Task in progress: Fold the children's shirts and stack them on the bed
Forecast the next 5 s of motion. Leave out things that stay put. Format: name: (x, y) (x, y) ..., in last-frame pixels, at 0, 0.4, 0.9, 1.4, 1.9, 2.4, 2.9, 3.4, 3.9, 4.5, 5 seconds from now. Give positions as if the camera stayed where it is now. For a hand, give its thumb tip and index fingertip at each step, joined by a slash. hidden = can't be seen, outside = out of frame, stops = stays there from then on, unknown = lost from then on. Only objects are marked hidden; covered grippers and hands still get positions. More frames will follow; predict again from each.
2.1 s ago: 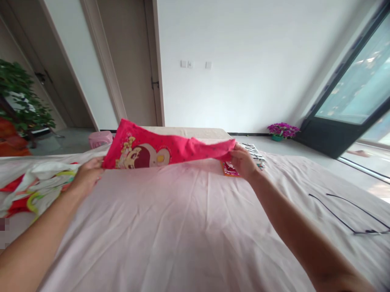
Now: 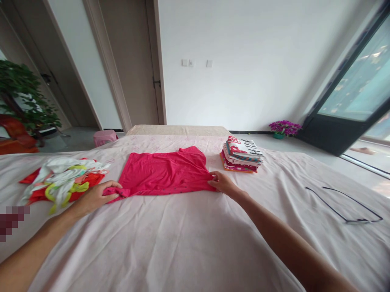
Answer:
pink children's shirt with cartoon print: (167, 173) (167, 173) (167, 173) (168, 209) (172, 119) (172, 162) (172, 169) (171, 174) stops
left hand: (121, 194)/(121, 189) (115, 200)/(117, 189) (110, 196)/(111, 195) (101, 182)/(94, 185) (106, 126)/(106, 122) (119, 184)/(119, 185) unknown
right hand: (209, 182)/(209, 177) (211, 181)/(210, 178) (214, 176)/(215, 179) (211, 166)/(215, 169) (241, 120)/(240, 124) (228, 176)/(228, 179) (236, 194)/(234, 197) (188, 167)/(189, 159) (202, 165)/(204, 158) (210, 177)/(213, 168) (214, 176)/(215, 169)

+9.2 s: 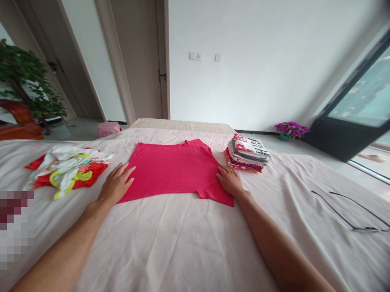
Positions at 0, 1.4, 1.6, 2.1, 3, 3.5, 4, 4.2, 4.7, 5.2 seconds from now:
pink children's shirt with cartoon print: (174, 169) (173, 168) (173, 163) stops
right hand: (218, 174)/(218, 167) (227, 182)/(222, 182) (220, 162)/(217, 164) (214, 157)/(213, 154) (226, 179)/(218, 181) (206, 169)/(206, 168) (206, 165)/(205, 165) (207, 162)/(206, 160) (201, 171)/(199, 162) (207, 169)/(205, 161)

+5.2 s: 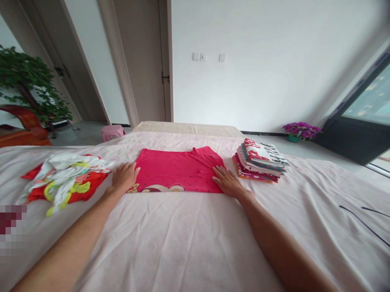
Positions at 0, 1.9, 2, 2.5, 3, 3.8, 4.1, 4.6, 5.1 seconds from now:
pink children's shirt with cartoon print: (177, 172) (178, 186) stops
right hand: (215, 179)/(212, 169) (231, 181)/(230, 180) (230, 176)/(229, 175) (231, 174)/(232, 173) (231, 177)/(231, 173) (218, 185)/(218, 173) (218, 185)/(218, 174) (224, 181)/(223, 171) (229, 184)/(219, 175)

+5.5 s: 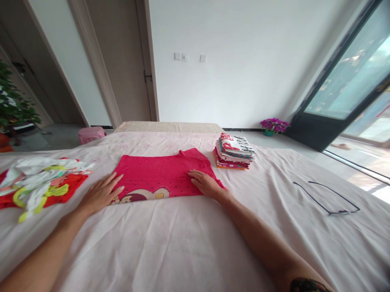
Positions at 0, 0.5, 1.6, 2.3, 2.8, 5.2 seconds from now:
left hand: (121, 188)/(122, 176) (121, 188)/(122, 176) (119, 172)/(120, 171) (127, 158)/(126, 154) unknown
right hand: (193, 180)/(188, 174) (213, 167)/(213, 168) (204, 162)/(203, 164) (196, 153)/(197, 152) (204, 166)/(202, 163) (212, 181)/(208, 172)

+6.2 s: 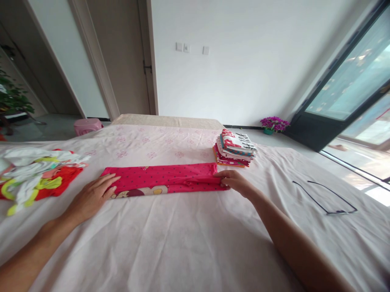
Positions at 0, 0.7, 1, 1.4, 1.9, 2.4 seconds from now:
left hand: (115, 189)/(120, 177) (106, 185)/(109, 189) (89, 170)/(97, 169) (132, 179)/(132, 168) (108, 177)/(110, 171) (109, 180)/(103, 183)
right hand: (223, 183)/(214, 178) (208, 183)/(204, 175) (197, 170)/(197, 162) (191, 183)/(188, 170) (195, 182)/(193, 171) (195, 182)/(193, 171)

